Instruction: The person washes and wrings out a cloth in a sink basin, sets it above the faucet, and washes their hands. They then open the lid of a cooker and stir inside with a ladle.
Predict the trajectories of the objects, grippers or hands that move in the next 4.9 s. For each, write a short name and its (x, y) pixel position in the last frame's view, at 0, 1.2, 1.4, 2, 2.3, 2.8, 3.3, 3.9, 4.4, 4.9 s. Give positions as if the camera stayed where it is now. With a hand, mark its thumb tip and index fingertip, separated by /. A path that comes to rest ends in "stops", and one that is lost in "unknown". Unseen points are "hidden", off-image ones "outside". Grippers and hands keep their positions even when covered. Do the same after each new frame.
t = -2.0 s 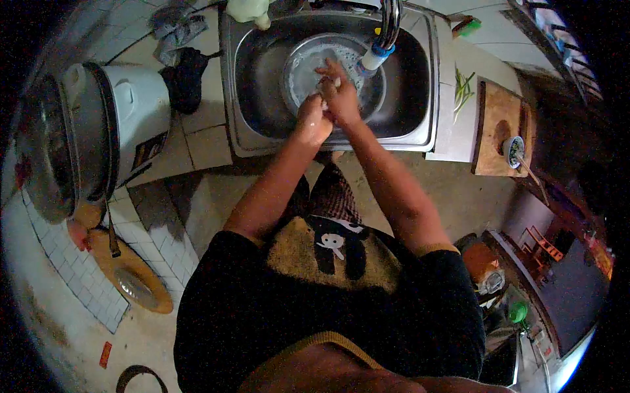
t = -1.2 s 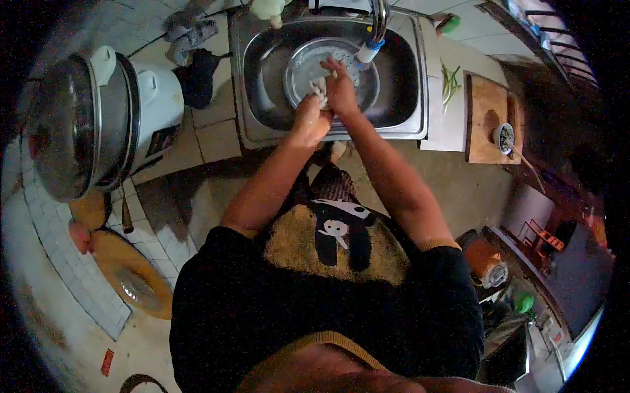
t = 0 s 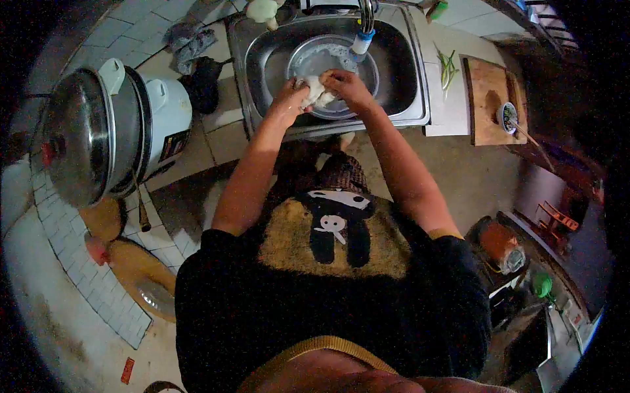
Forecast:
white cloth: (316, 92) (314, 78) (310, 84) (319, 87) (317, 89) (319, 88) (328, 84) (320, 89) (329, 90) (328, 83)
left hand: (310, 87)/(312, 82) (307, 71)/(317, 70) (302, 69)/(314, 74) (310, 66)/(320, 71) (305, 72)/(317, 72) (306, 73)/(320, 71) (309, 80)/(311, 79) (318, 79)/(326, 71) (329, 75)/(332, 67) (331, 77)/(335, 72)
right hand: (323, 80)/(319, 78) (314, 73)/(318, 76) (299, 90)/(303, 86) (316, 62)/(319, 69) (314, 61)/(317, 68) (325, 67)/(326, 73) (350, 72)/(341, 70) (312, 96)/(316, 86) (321, 72)/(327, 73) (326, 77)/(330, 77)

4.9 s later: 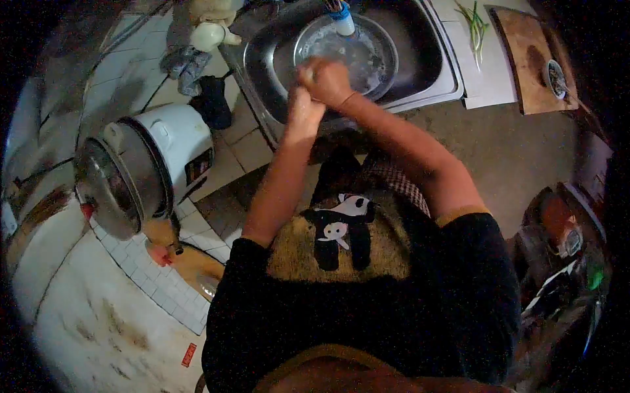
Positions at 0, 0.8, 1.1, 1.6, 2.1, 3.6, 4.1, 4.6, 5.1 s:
white cloth: (307, 77) (318, 88) (316, 83) (321, 87) (324, 86) (322, 85) (324, 78) (317, 90) (315, 87)
left hand: (308, 70)/(314, 60) (302, 65)/(303, 59) (296, 59)/(317, 57) (303, 65)/(319, 59) (307, 63)/(301, 56) (291, 81)/(283, 72) (303, 75)/(318, 73) (303, 69)/(315, 62) (302, 72)/(310, 66)
right hand: (299, 73)/(308, 69) (317, 71)/(316, 71) (301, 61)/(313, 64) (309, 53)/(316, 59) (322, 68)/(322, 71) (351, 57)/(350, 53) (297, 103)/(304, 98) (307, 63)/(314, 65) (319, 72)/(326, 71)

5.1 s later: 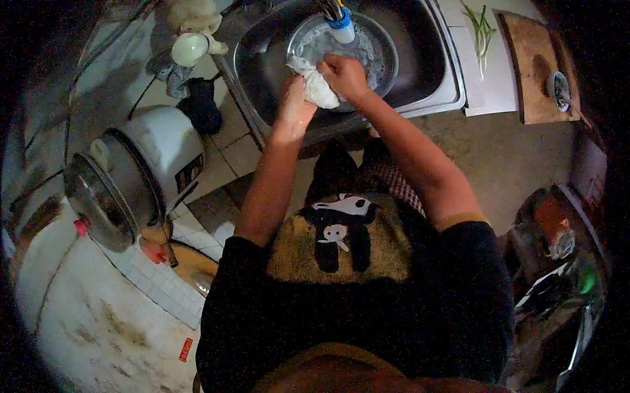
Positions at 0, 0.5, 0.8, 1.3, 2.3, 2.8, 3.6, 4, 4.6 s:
white cloth: (315, 84) (308, 70) (305, 90) (298, 98) (318, 72) (372, 68) (358, 71) (356, 70) (351, 73)
left hand: (303, 68)/(310, 62) (305, 82)/(294, 68) (290, 79)/(308, 77) (289, 72)/(309, 69) (300, 60)/(310, 53) (334, 53)/(327, 52) (318, 51)/(333, 55) (279, 56)/(307, 39) (319, 78)/(316, 67)
right hand: (319, 69)/(326, 68) (321, 73)/(312, 52) (297, 117)/(289, 101) (288, 98)/(295, 87) (321, 77)/(326, 70) (382, 65)/(384, 62) (370, 66)/(368, 62) (370, 63)/(362, 58) (365, 63)/(358, 60)

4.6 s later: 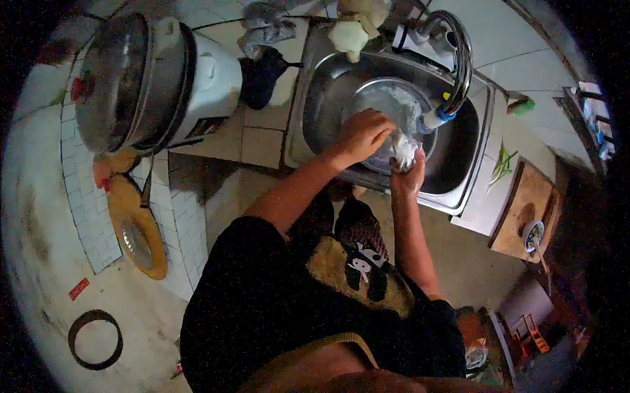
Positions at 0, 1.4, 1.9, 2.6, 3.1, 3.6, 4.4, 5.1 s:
white cloth: (404, 149) (380, 140) (369, 126) (364, 116) (380, 119) (396, 123) (349, 119) (337, 111)
left hand: (386, 139)/(391, 129) (299, 63)/(296, 57) unknown
right hand: (421, 150)/(415, 143) (398, 140)/(390, 134) (388, 127)/(382, 124) (385, 121)/(378, 118) unknown

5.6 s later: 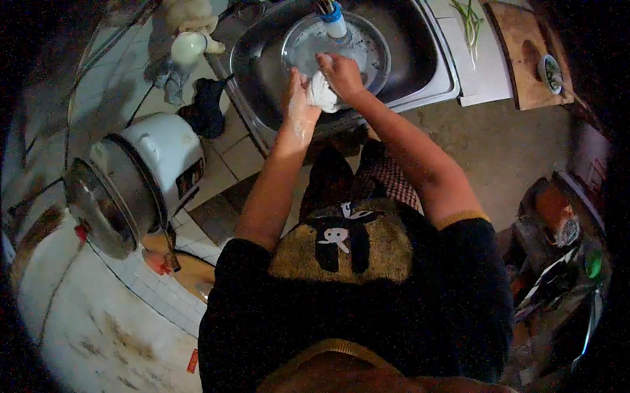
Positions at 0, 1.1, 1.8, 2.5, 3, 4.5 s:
white cloth: (321, 92) (321, 80) (317, 77) (304, 81) (284, 93) (306, 82)
left hand: (289, 70)/(306, 70) (314, 76)/(321, 66) (318, 77)/(324, 61) (271, 72)/(287, 66) (275, 92)/(285, 74) (302, 86)/(306, 71)
right hand: (317, 58)/(321, 59) (322, 72)/(312, 60) (343, 80)/(339, 67) (314, 69)/(315, 66) (281, 96)/(269, 82) (311, 76)/(301, 61)

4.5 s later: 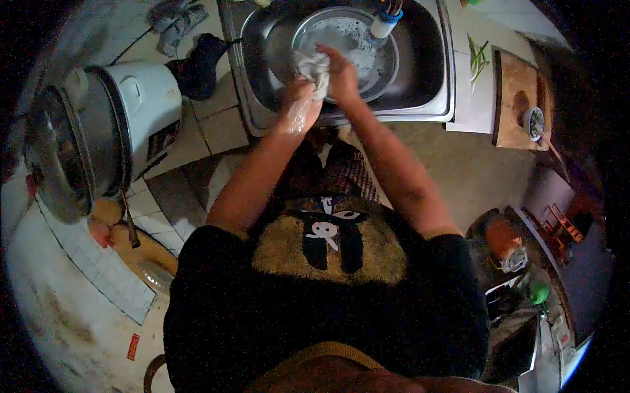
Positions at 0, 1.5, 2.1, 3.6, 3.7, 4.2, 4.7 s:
white cloth: (314, 72) (317, 56) (306, 50) (307, 34) (310, 35) (311, 48) (318, 53)
left hand: (310, 75)/(316, 61) (304, 43)/(315, 39) (312, 45)/(318, 39) (290, 31)/(310, 29) (290, 32)/(308, 31) (270, 30)/(288, 32) (306, 45)/(315, 40)
right hand: (320, 68)/(316, 51) (306, 44)/(311, 43) (292, 55)/(302, 53) (324, 45)/(332, 34) (337, 42)/(341, 36) (375, 38)/(369, 36) (334, 41)/(334, 32)

